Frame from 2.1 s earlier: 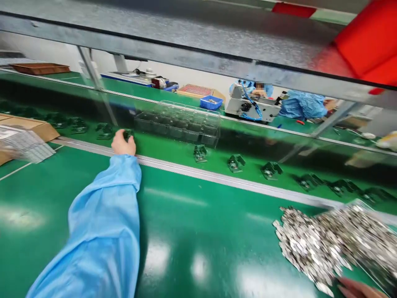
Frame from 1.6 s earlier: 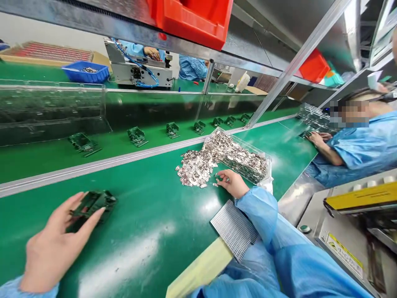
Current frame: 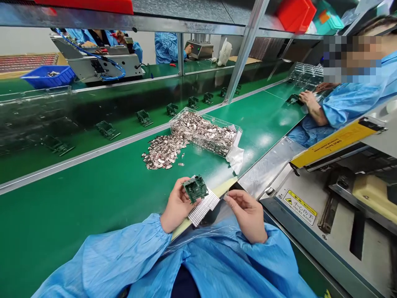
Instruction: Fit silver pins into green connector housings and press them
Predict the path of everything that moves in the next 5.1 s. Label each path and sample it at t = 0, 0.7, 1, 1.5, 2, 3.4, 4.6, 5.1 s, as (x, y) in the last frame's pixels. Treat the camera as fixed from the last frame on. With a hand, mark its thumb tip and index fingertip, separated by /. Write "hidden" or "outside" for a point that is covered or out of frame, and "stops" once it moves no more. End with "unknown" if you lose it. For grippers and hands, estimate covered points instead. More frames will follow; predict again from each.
green connector housing: (195, 189) (198, 191) (199, 192) (196, 193) (197, 198) (205, 187) (207, 197) (232, 222)
left hand: (203, 201)/(192, 182) (203, 203)/(195, 187) (201, 201)/(195, 187) (199, 196)/(194, 188) (201, 202)/(194, 192) (206, 191)/(201, 181) (205, 200)/(205, 189) (226, 223)/(229, 210)
right hand: (227, 196)/(227, 195) (203, 196)/(203, 197) (203, 195)/(203, 196) (201, 195)/(203, 195) (200, 199)/(205, 201) (219, 208)/(215, 209) (218, 201)/(219, 186) (235, 229)/(236, 203)

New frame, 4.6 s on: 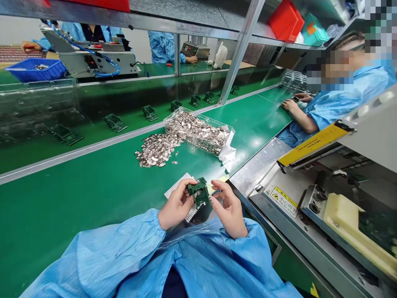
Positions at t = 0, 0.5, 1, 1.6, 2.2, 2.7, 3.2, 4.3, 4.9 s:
green connector housing: (198, 192) (222, 215) outside outside outside hidden hidden hidden hidden
green connector housing: (378, 228) (378, 228) (378, 228) (316, 206) (254, 209) (259, 208) (43, 153) (44, 142) (44, 142)
left hand: (197, 195)/(197, 185) (216, 216)/(219, 204) (374, 254)/(377, 221) (353, 236)/(343, 198) (264, 222)/(272, 205) (256, 224)/(267, 204) (54, 151)/(31, 149) outside unknown
right hand: (209, 195)/(211, 182) (224, 221)/(226, 197) outside outside outside unknown

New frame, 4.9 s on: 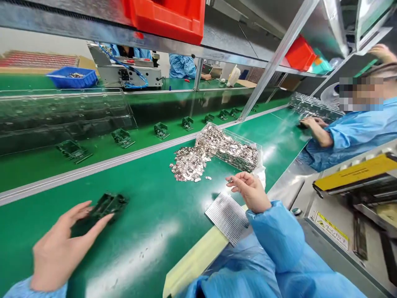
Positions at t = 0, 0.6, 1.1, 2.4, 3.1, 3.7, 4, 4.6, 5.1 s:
green connector housing: (19, 207) (162, 203) (174, 198) (245, 229) (243, 232) (260, 242) (272, 219) (258, 207) (254, 208)
small silver pin: (229, 180) (255, 210) hidden hidden hidden hidden hidden hidden hidden
right hand: (230, 177)/(233, 180) (261, 205)/(257, 208) (260, 218)/(249, 214) (239, 227)/(239, 234) (237, 231)/(239, 233) (257, 235)/(254, 236) (252, 230)/(244, 234) (240, 230)/(237, 241) (260, 224)/(255, 222)

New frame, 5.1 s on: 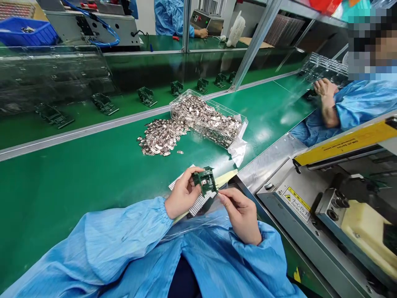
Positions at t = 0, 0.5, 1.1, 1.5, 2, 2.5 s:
green connector housing: (204, 180) (208, 185) (208, 185) (208, 187) (208, 188) (211, 190)
left hand: (203, 185)/(203, 172) (204, 189)/(207, 176) (205, 189)/(207, 177) (205, 190)/(208, 178) (208, 193)/(209, 180) (211, 196)/(213, 180)
right hand: (220, 196)/(216, 194) (208, 186)/(207, 192) (212, 185)/(214, 188) (211, 187)/(213, 192) (212, 189)/(213, 195) (223, 201)/(225, 191)

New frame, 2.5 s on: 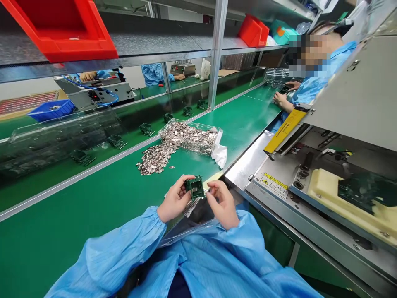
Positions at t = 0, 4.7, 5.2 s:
left hand: (195, 192)/(195, 180) (89, 213)/(48, 196) (102, 208)/(87, 188)

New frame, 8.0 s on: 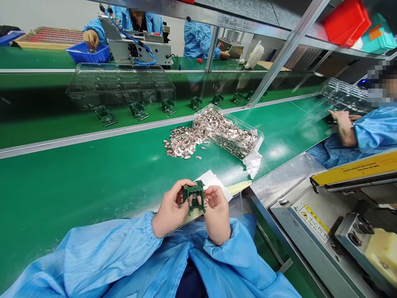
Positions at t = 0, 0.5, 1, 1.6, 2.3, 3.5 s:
green connector housing: (194, 196) (211, 187) (223, 184) (226, 185) stops
left hand: (195, 198)/(194, 186) (214, 191)/(210, 179) (227, 189)/(221, 177) (228, 190)/(225, 180) (227, 190)/(225, 179) (223, 193)/(223, 182)
right hand: (196, 197)/(206, 194) (237, 207)/(232, 209) (226, 205)/(220, 212) (226, 206)/(221, 213) (218, 207)/(216, 218) (227, 190)/(225, 193)

